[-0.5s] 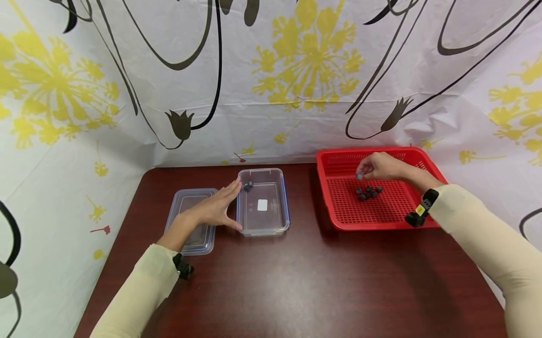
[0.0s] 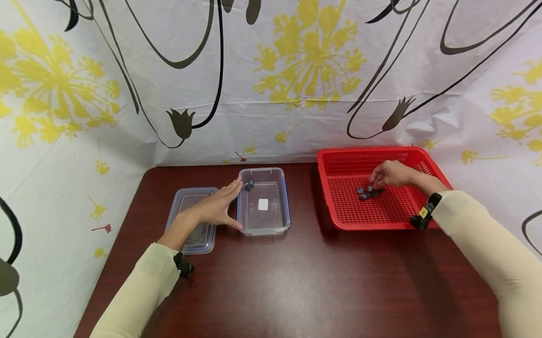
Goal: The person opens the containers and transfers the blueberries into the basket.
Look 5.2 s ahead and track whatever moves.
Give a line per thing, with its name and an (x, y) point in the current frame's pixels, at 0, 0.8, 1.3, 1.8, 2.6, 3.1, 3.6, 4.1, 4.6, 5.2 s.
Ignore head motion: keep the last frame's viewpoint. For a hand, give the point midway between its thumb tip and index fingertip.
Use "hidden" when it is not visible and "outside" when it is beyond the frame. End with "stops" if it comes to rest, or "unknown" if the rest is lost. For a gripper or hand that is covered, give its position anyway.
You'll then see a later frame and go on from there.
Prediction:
blueberry: (247, 187) (247, 187) (247, 187) (247, 187) (247, 187) (249, 192) (249, 194) (255, 183) (281, 184) (337, 179)
right hand: (378, 185) (328, 169) (280, 179) (260, 184) (254, 187) (253, 191) (254, 191) (261, 185) (288, 187) (345, 181)

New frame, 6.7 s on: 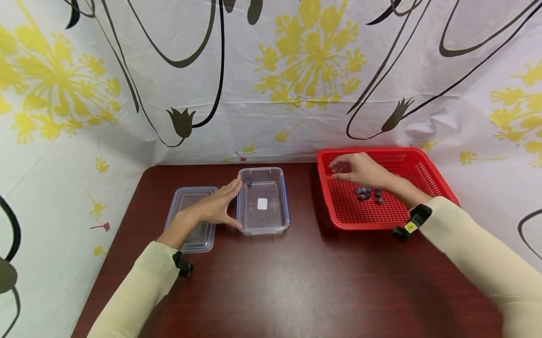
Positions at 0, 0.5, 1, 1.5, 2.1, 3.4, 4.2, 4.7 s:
blueberry: (248, 183) (248, 183) (248, 183) (248, 183) (250, 185) (251, 186) (292, 174) (341, 173)
right hand: (336, 173) (289, 173) (264, 180) (257, 184) (255, 185) (256, 186) (297, 178) (347, 176)

